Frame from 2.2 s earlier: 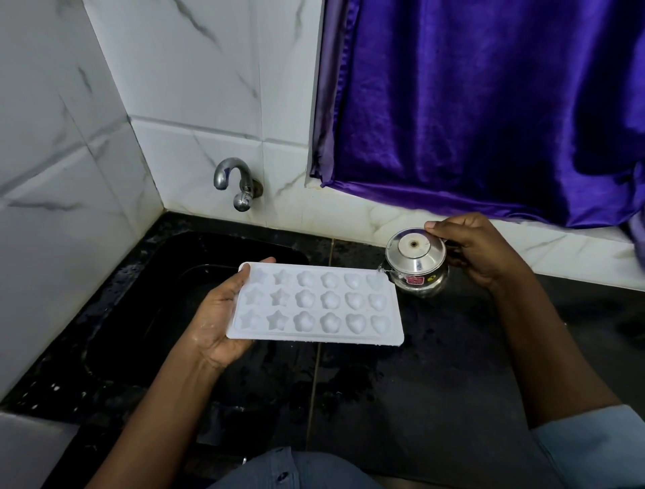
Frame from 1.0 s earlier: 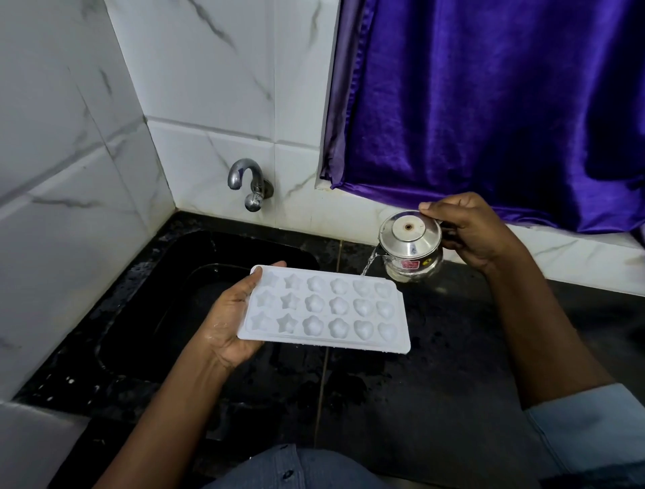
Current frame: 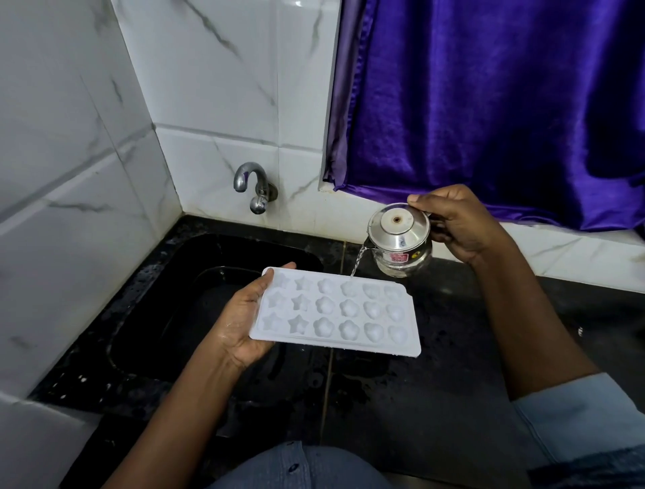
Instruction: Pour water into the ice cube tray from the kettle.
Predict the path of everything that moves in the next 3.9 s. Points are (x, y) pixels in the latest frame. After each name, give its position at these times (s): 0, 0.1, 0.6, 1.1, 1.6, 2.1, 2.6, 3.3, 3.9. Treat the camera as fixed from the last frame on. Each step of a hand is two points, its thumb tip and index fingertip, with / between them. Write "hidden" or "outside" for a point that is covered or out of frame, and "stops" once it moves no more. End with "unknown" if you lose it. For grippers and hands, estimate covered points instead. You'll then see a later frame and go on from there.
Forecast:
small steel kettle: (400, 240) (401, 240) (399, 240) (383, 231) (382, 223) (376, 218) (360, 214) (343, 208) (328, 206)
right hand: (407, 201)/(408, 215) (409, 201)/(411, 215) (407, 199)/(409, 214) (388, 188)/(391, 205) (390, 181)/(392, 198) (383, 175)/(389, 194) (366, 170)/(372, 188) (348, 162)/(354, 180) (334, 160)/(338, 176)

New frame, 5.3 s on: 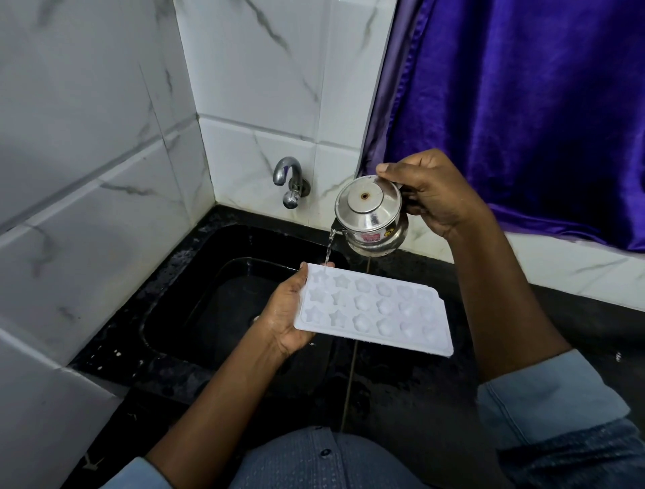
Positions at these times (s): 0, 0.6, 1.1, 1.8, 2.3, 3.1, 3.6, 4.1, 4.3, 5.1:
white ice cube tray: (374, 308) (367, 302) (366, 301) (363, 295) (360, 291) (358, 291) (356, 292) (355, 292) stops
small steel kettle: (371, 216) (382, 212) (391, 210) (407, 212) (412, 214) (419, 219) (431, 220) (431, 220) (429, 222) (455, 227)
left hand: (307, 264)/(336, 271) (301, 260)/(328, 267) (302, 260)/(329, 266) (297, 254)/(325, 260) (293, 252)/(322, 256) (293, 253)/(320, 258) (292, 255)/(318, 259) (291, 254)/(317, 261) (289, 254)/(317, 259) (288, 252)/(314, 256)
right hand: (378, 170)/(379, 186) (388, 166)/(391, 184) (397, 161)/(401, 180) (416, 164)/(422, 185) (423, 165)/(423, 186) (430, 172)/(439, 193) (443, 174)/(455, 201) (442, 173)/(458, 200) (441, 176)/(456, 202) (468, 178)/(475, 203)

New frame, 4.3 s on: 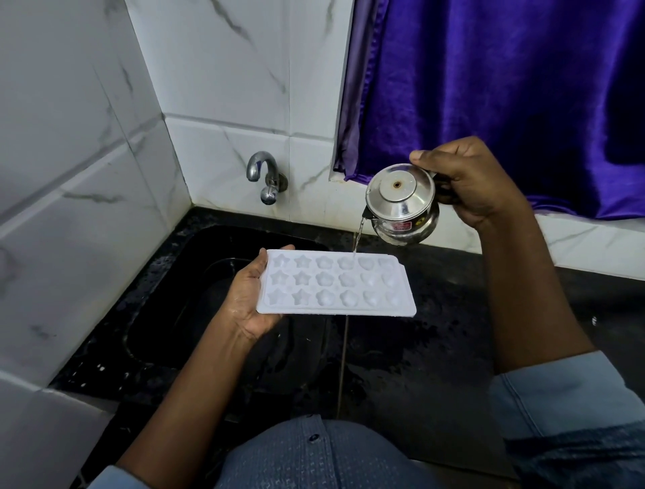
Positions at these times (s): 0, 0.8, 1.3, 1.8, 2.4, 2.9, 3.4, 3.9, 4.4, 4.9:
small steel kettle: (402, 205) (428, 208) (431, 211) (432, 212) (451, 215) (451, 218) (456, 222) (457, 223) (456, 220) (441, 218)
right hand: (410, 158)/(425, 183) (437, 159)/(445, 182) (439, 162)/(447, 185) (441, 163)/(450, 188) (463, 166)/(470, 192) (463, 170)/(474, 196) (468, 172)/(475, 199) (473, 169)/(478, 203) (470, 168)/(480, 198) (455, 165)/(471, 202)

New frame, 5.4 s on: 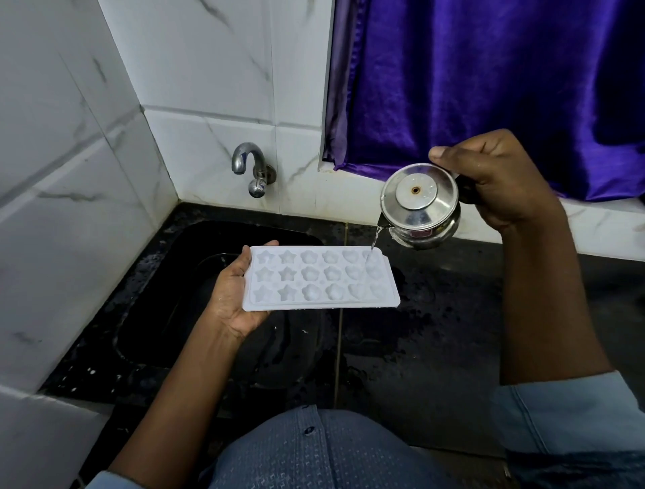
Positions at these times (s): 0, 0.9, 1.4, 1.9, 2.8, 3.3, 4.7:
small steel kettle: (420, 206) (409, 207) (388, 207) (389, 207) (378, 206) (367, 205) (337, 208)
right hand: (429, 150)/(441, 181) (417, 149)/(429, 182) (392, 152)/(412, 188) (395, 151)/(414, 187) (380, 148)/(404, 185) (366, 148)/(391, 183) (336, 155)/(366, 189)

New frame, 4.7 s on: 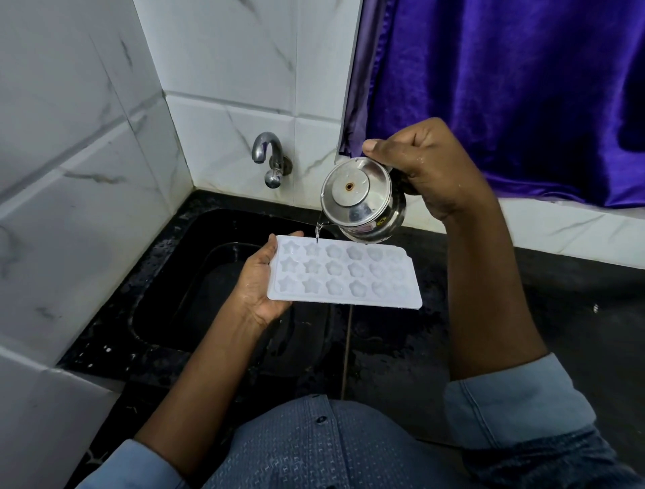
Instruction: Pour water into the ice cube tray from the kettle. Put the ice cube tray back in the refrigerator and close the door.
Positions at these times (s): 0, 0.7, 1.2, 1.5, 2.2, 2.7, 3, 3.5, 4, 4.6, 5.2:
white ice cube tray: (345, 271) (348, 274) (345, 275) (345, 275) (344, 275) (340, 284) (350, 291) (365, 304) (372, 317) (376, 317) (382, 312)
small steel kettle: (363, 200) (348, 207) (336, 206) (335, 205) (336, 207) (409, 224) (434, 221) (411, 244) (395, 260) stops
left hand: (278, 236)/(305, 241) (279, 237)/(316, 242) (277, 239)/(314, 246) (277, 237)/(310, 243) (278, 238)/(307, 242) (279, 249)/(304, 250) (290, 256)/(316, 253) (312, 265)/(330, 263) (320, 281)/(340, 278) stops
right hand: (365, 146)/(393, 182) (348, 155)/(384, 183) (333, 152)/(375, 185) (333, 152)/(375, 184) (346, 156)/(372, 192) (436, 191)/(445, 220) (462, 205)/(466, 224) (428, 235)/(436, 248) (408, 248)/(406, 259) (424, 243)/(424, 253) (460, 274)/(430, 269)

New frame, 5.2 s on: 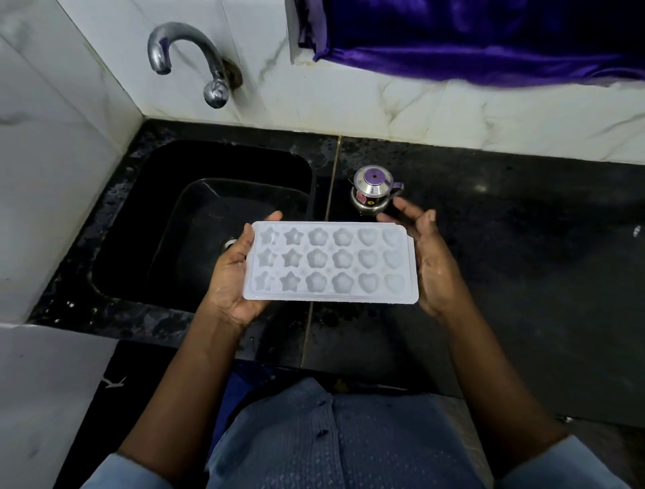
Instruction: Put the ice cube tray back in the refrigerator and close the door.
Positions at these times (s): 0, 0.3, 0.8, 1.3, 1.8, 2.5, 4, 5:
white ice cube tray: (331, 261) (325, 270) (301, 284) (202, 322) outside outside hidden hidden
left hand: (255, 227)/(282, 221) (247, 237)/(275, 229) (219, 265)/(249, 258) (60, 350)/(93, 314) outside outside unknown
right hand: (425, 211)/(397, 203) (392, 230)/(379, 223) (366, 234)/(344, 237) (252, 245)/(235, 252) (41, 411)/(31, 409) outside unknown

